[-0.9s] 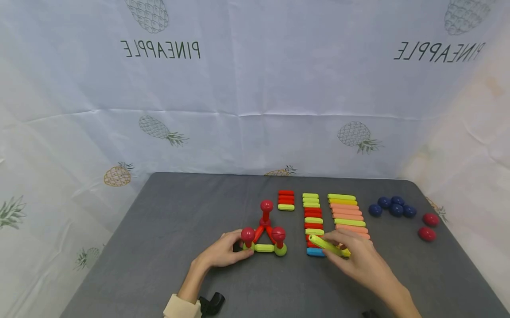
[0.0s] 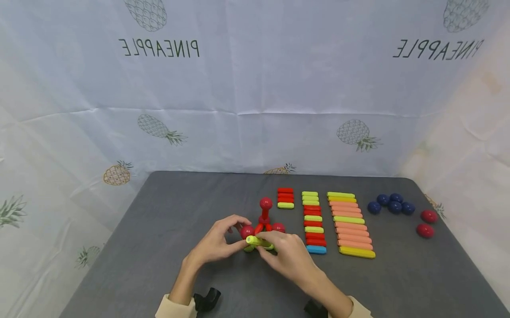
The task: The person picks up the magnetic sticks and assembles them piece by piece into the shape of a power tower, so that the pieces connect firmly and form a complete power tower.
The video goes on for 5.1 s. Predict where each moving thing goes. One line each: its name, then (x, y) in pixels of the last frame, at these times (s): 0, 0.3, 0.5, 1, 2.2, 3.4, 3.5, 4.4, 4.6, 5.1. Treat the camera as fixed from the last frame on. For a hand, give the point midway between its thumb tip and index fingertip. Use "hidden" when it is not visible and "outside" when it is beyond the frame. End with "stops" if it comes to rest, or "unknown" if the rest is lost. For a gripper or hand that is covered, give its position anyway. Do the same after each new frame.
long lime green stick: (260, 242) (262, 240) (263, 240) (261, 240) (265, 240) (250, 225) (251, 225) (252, 222) stops
long yellow stick: (357, 253) (357, 253) (357, 253) (357, 253) (357, 253) (357, 253) (356, 253) (350, 254) (349, 257) (315, 246)
left hand: (249, 238) (250, 237) (251, 237) (250, 238) (251, 236) (251, 241) (251, 241) (249, 241) (249, 246) (249, 250)
right hand: (256, 249) (262, 247) (263, 246) (262, 247) (280, 235) (311, 250) (329, 247) (346, 259) (345, 260) (306, 244)

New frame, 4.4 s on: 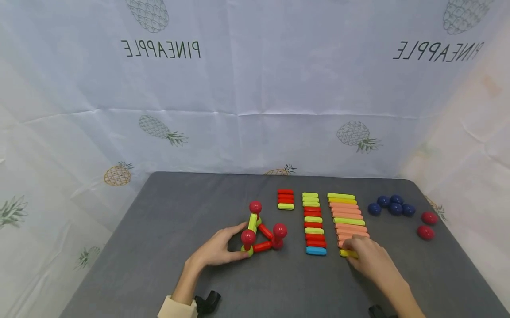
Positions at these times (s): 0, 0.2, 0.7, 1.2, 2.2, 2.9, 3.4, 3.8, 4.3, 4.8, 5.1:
long lime green stick: (253, 223) (254, 220) (254, 220) (254, 219) (254, 220) (254, 220) (258, 223) (262, 225) (262, 225) (266, 223) (267, 223)
long yellow stick: (350, 254) (349, 256) (314, 240) (267, 243) (255, 236) (263, 239) (249, 237) (249, 233) (250, 232) (255, 226) (256, 226)
long salmon pink stick: (341, 245) (341, 245) (341, 245) (341, 245) (341, 245) (341, 245) (341, 245) (341, 245) (350, 246) stops
left hand: (249, 241) (249, 247) (249, 251) (250, 238) (246, 238) (248, 248) (243, 234) (238, 235) (249, 243) (252, 238) (257, 245)
right hand: (347, 261) (345, 262) (306, 245) (259, 251) (253, 243) (276, 247) (257, 263) (261, 267) (344, 250) (348, 254) (341, 247)

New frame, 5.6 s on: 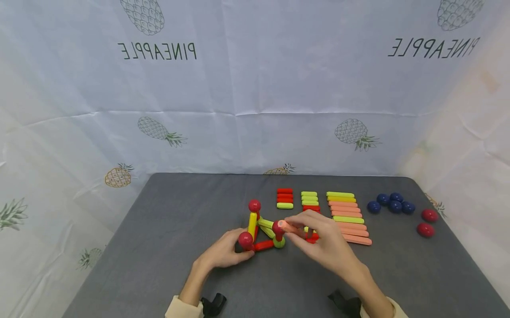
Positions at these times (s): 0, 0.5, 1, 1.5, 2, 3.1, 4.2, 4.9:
long salmon pink stick: (292, 229) (261, 233) (262, 240) (260, 241) (265, 243) (262, 242) stops
short lime green stick: (284, 206) (284, 206) (284, 206) (284, 206) (284, 206) (283, 205) (284, 201) (263, 233)
left hand: (254, 251) (255, 251) (255, 252) (255, 249) (251, 249) (250, 248) (247, 242) (247, 240)
right hand: (286, 234) (255, 239) (257, 244) (257, 246) (265, 238) (280, 206) (279, 205) (257, 240)

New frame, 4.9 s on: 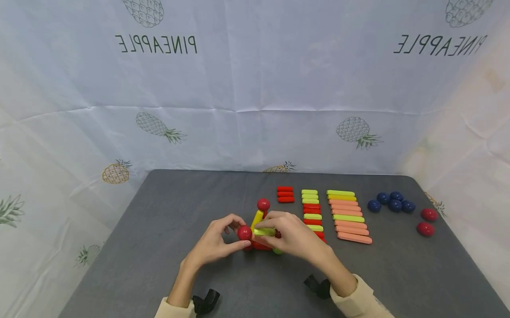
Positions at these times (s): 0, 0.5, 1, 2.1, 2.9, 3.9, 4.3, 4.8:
long lime green stick: (270, 226) (271, 227) hidden (260, 243) (261, 242) (257, 243) (256, 242) (250, 238)
long yellow stick: (257, 219) (257, 220) (262, 221) (264, 227) (264, 226) hidden hidden hidden
short lime green stick: (265, 232) (263, 234) (250, 230) (247, 225) (248, 223) (248, 220) (248, 220) (252, 212)
short red stick: (286, 200) (286, 200) (286, 200) (285, 201) (275, 200) (261, 234) (260, 234) (250, 229)
left hand: (247, 239) (247, 240) (239, 222) (248, 231) (249, 227) (248, 226) (248, 226) (237, 224)
right hand: (258, 239) (264, 239) (257, 251) (285, 205) (271, 204) (255, 240) (254, 241) (260, 247)

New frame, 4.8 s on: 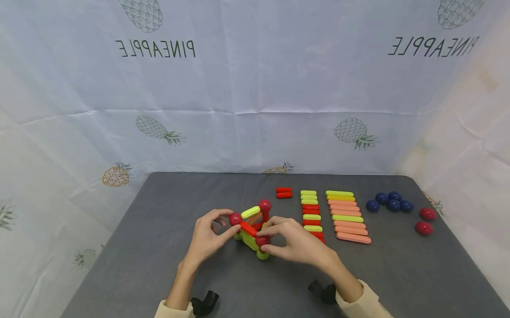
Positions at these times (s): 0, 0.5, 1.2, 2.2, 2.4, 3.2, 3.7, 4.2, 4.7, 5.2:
short lime green stick: (250, 212) (252, 217) (259, 217) (263, 219) (260, 215) (259, 217) (260, 218) (264, 219) (268, 222) (268, 223)
short red stick: (284, 195) (284, 195) (282, 197) (269, 210) (266, 229) (262, 238) stops
left hand: (236, 225) (244, 228) (244, 228) (248, 228) (248, 228) (247, 228) (247, 229) (246, 231) (246, 238) (247, 238)
right hand: (259, 247) (257, 234) (283, 201) (264, 216) (259, 235) (256, 245) (253, 248) (269, 241) (278, 209) (283, 194)

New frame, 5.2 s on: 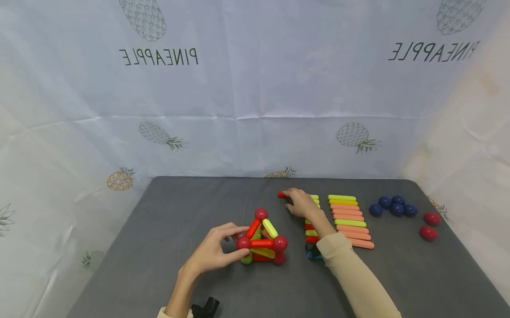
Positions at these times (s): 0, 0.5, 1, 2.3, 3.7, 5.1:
short lime green stick: (270, 228) (271, 229) (272, 226) (272, 228) (254, 226) (253, 222)
short red stick: (253, 228) (255, 229) (256, 226) (255, 231) (256, 242) (262, 237)
short red stick: (261, 244) (263, 244) (264, 241) (266, 245) (270, 231) (269, 222)
short red stick: (284, 194) (285, 205) (288, 200) (285, 233) (266, 208) (261, 201)
light blue stick: (312, 250) (312, 250) (312, 250) (318, 255) (312, 249) (280, 227)
left hand: (249, 244) (250, 244) (251, 242) (250, 257) (261, 237) (261, 231)
right hand: (285, 199) (283, 206) (286, 204) (314, 260) (305, 249) (275, 236)

